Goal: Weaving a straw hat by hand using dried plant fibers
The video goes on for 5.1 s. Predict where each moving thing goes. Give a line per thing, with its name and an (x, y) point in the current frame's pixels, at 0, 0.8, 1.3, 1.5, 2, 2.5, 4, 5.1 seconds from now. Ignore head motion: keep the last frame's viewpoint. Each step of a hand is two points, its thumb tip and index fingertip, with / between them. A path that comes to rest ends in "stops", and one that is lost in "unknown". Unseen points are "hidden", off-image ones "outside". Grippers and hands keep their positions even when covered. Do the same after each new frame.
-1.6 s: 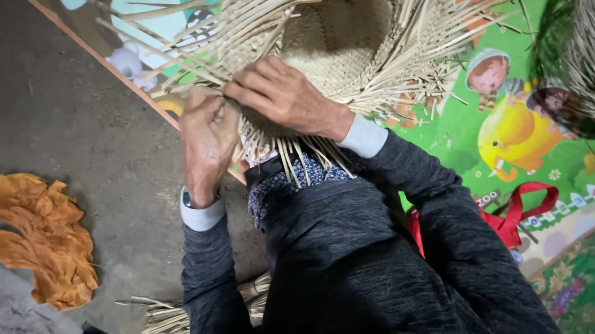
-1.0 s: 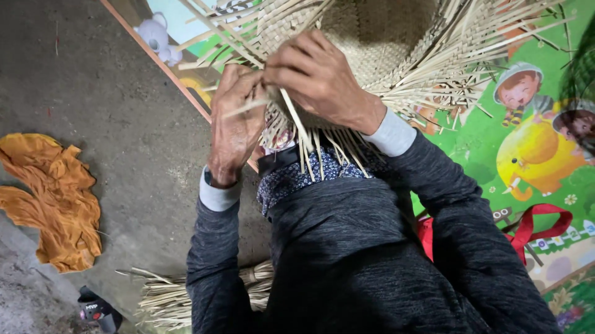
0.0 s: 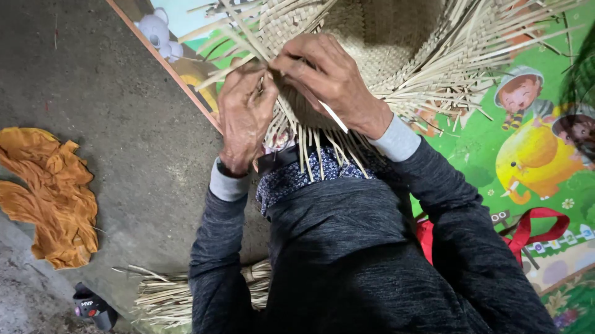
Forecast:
left hand: (267, 77)/(271, 70) (273, 70)/(273, 79) (273, 78)/(268, 93) (272, 77)/(272, 87) (275, 72)/(276, 71) (269, 63)/(261, 86) (264, 59)/(261, 71) (260, 79)/(266, 80)
right hand: (278, 72)/(276, 60) (294, 79)/(292, 79) (270, 60)/(280, 52) (272, 44)/(277, 36) (262, 64)/(268, 44) (299, 96)/(301, 86) (273, 84)/(275, 76) (274, 76)/(280, 72)

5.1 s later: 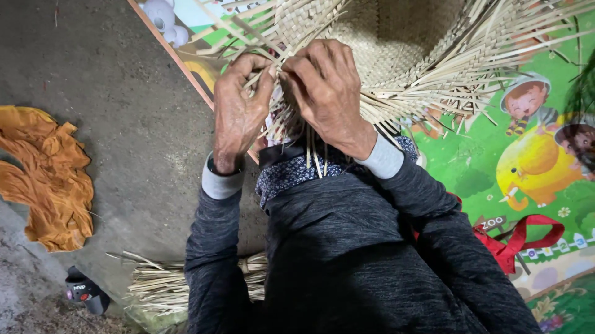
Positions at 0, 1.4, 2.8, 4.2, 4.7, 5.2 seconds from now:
partly woven straw hat: (377, 42) (391, 41) (393, 42) (388, 39) (387, 37) (393, 38)
left hand: (269, 70)/(275, 71) (273, 70)/(278, 72) (285, 60)/(291, 52) (281, 64)/(283, 63) (281, 57)/(273, 50) (281, 56)/(276, 49)
right hand: (284, 68)/(291, 64) (294, 49)/(273, 27) (300, 64)/(292, 59) (273, 64)/(283, 45) (284, 43)/(276, 38) (287, 52)/(297, 44)

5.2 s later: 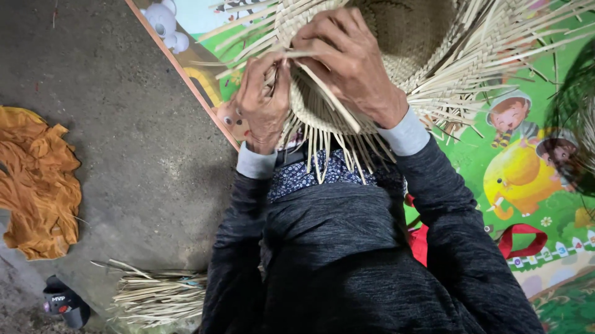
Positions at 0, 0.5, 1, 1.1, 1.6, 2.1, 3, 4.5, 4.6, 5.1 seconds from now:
partly woven straw hat: (390, 48) (387, 50) (379, 50) (378, 51) (381, 52) stops
left hand: (282, 62)/(278, 55) (278, 56)/(276, 62) (277, 64)/(262, 80) (268, 66)/(258, 83) (266, 69)/(255, 52) (272, 79)/(275, 76) (272, 74)/(280, 70) (271, 69)/(274, 64) (270, 68)/(277, 70) (270, 63)/(278, 53)
right hand: (291, 57)/(300, 49) (313, 64)/(303, 65) (291, 103)/(281, 93) (302, 95)/(293, 84) (280, 78)/(290, 65) (281, 73)/(298, 61) (292, 77)/(297, 76) (294, 51)/(278, 47) (283, 54)/(279, 46) (286, 65)/(287, 59)

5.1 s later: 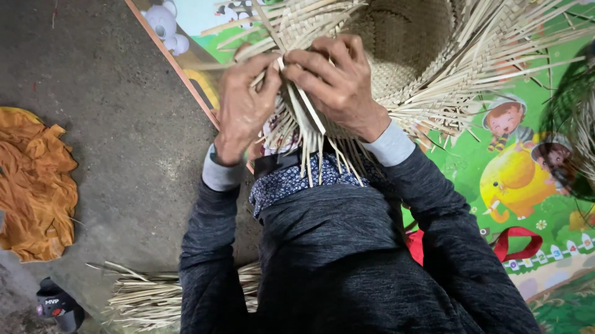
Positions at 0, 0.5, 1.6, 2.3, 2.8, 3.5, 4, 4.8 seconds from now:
left hand: (272, 67)/(279, 57) (277, 66)/(283, 60) (280, 64)/(284, 73) (275, 67)/(281, 69) (268, 80)/(263, 98) (289, 68)/(294, 70) (294, 47)/(299, 67) (311, 90)/(311, 101)
right hand: (288, 70)/(289, 64) (289, 68)/(289, 47) (291, 31)/(289, 8) (283, 44)/(269, 36) (269, 63)/(273, 61) (314, 112)/(312, 111) (326, 131)/(325, 122) (345, 135)/(341, 128)

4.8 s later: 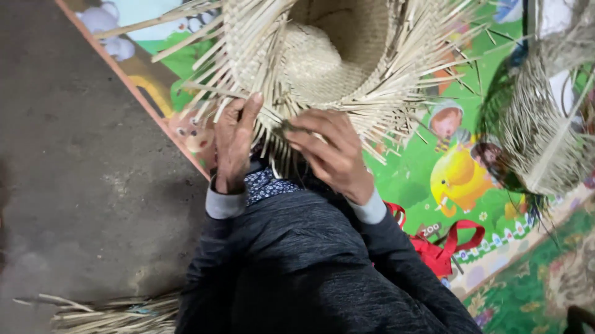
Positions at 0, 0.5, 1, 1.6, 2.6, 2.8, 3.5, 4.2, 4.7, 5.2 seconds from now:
partly woven straw hat: (325, 56) (296, 67) (303, 64) (298, 73) (299, 72) (294, 73) (300, 66) (298, 70) (293, 70) (302, 67)
left hand: (259, 98)/(261, 109) (229, 96)/(230, 100) (227, 108)/(215, 104) (211, 102)/(206, 108) (210, 112)/(210, 124) (210, 109)/(214, 118) (217, 108)/(225, 115) (217, 101)/(223, 93) (220, 107)/(216, 91) (226, 108)/(218, 103)
right hand: (292, 141)/(287, 135) (245, 127)/(235, 114) (225, 109)/(207, 93) (233, 126)/(243, 106) (220, 100)/(225, 94) (206, 93)/(213, 90) (218, 98)/(209, 87) (218, 110)/(215, 106) (196, 102)/(201, 96) (187, 126)/(180, 107)

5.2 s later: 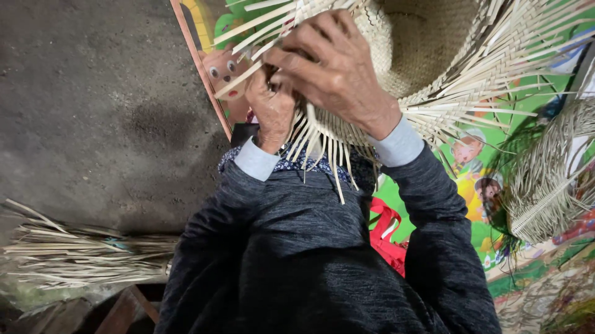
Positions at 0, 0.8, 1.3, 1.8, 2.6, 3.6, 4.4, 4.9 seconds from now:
partly woven straw hat: (402, 51) (411, 54) (395, 60) (398, 58) (398, 7) (430, 23) (451, 16) (424, 23)
left hand: (289, 66)/(283, 57) (291, 51)/(290, 50) (265, 56)/(270, 50) (267, 52)/(270, 39) (289, 83)/(261, 56) (366, 62)/(352, 23) (377, 73)/outside (380, 42)/(333, 25)
right hand: (264, 74)/(267, 50) (347, 45)/(336, 44) (293, 86)/(301, 58) (306, 85)/(310, 53) outside (367, 79)/(390, 53) (415, 46)/(420, 6) (446, 56)/(488, 30)

